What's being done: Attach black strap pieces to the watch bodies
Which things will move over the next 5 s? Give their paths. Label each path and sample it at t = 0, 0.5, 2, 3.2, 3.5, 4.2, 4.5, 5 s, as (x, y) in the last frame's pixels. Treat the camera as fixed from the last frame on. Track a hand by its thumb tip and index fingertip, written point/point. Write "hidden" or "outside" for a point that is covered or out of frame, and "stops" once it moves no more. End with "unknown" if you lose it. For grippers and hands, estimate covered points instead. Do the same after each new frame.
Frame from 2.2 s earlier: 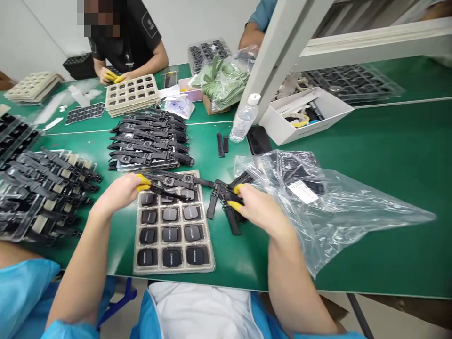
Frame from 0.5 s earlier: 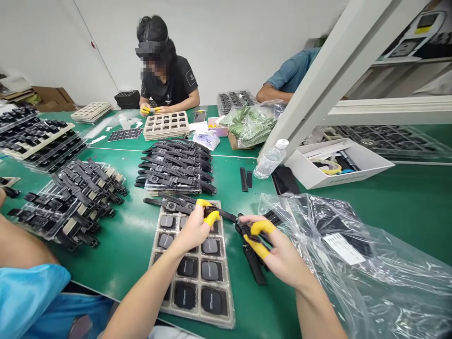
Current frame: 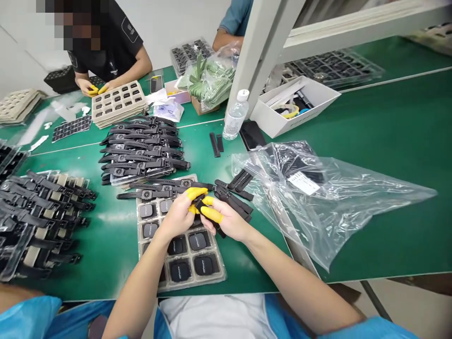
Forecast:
black square watch body: (198, 202) (200, 199) (150, 182) (198, 202) (199, 203) (200, 209) (202, 207) (198, 203)
long black strap piece: (215, 223) (219, 219) (183, 198) (206, 227) (202, 227) (206, 228) (204, 233) (203, 233)
left hand: (192, 205)/(207, 192) (194, 200)/(205, 189) (161, 180)/(158, 179) (194, 209)/(208, 193) (198, 207)/(208, 192) (203, 211)/(209, 199) (201, 209)/(210, 195) (202, 209)/(206, 188)
right hand: (201, 207)/(203, 213) (204, 202)/(206, 206) (200, 208)/(203, 216) (202, 204)/(207, 211) (205, 201)/(213, 211) (204, 203)/(212, 212) (207, 202)/(214, 211) (204, 203)/(207, 208)

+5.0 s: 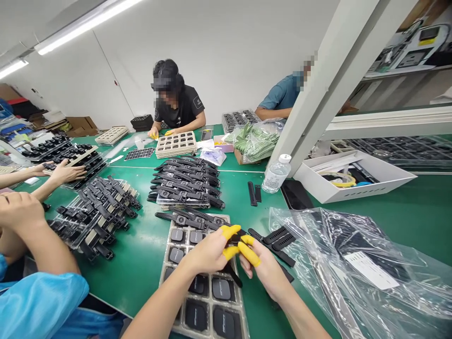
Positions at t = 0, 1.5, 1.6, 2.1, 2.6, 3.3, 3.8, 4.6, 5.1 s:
black square watch body: (233, 239) (206, 229) stops
black square watch body: (196, 236) (198, 237) (200, 239) (224, 232) (233, 245) (232, 245) (234, 243) (232, 248) (222, 237)
long black strap piece: (233, 273) (240, 251) (240, 251) (240, 251) hidden hidden hidden hidden hidden
short black strap piece: (244, 240) (206, 228) (206, 228) hidden hidden hidden hidden hidden hidden
long black strap piece: (281, 242) (285, 246) (286, 248) (275, 251) (245, 266) (242, 262) (249, 264) (246, 271) (241, 269)
left hand: (234, 250)/(242, 230) (199, 238)/(195, 238) (197, 238)/(195, 239) (226, 236)/(227, 229) (228, 249)/(242, 242) (226, 249)/(241, 239) (230, 247)/(242, 236) (231, 252)/(238, 250) (232, 240)/(227, 233)
right hand: (239, 243)/(239, 251) (287, 259)/(292, 257) (288, 261)/(291, 261) (274, 234)/(272, 234) (236, 245)/(237, 259) (235, 244)/(237, 256) (241, 239)/(241, 244) (238, 240)/(239, 246) (235, 245)/(235, 262)

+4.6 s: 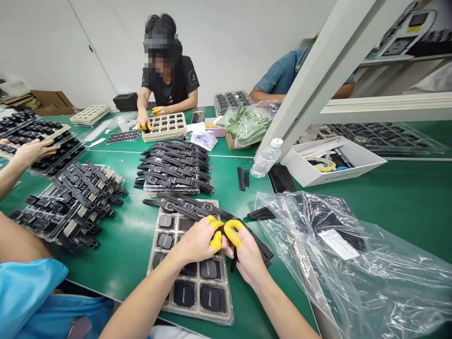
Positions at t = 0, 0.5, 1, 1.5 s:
black square watch body: (220, 231) (210, 222) (211, 219) (219, 228)
long black strap piece: (234, 256) (230, 253) (219, 249) (218, 258)
left hand: (219, 235)/(225, 232) (220, 225)/(216, 218) (215, 221)/(218, 211) (215, 234)/(227, 220)
right hand: (226, 225)/(226, 230) (223, 230)/(222, 245) (225, 230)/(224, 237) (222, 231)/(229, 249)

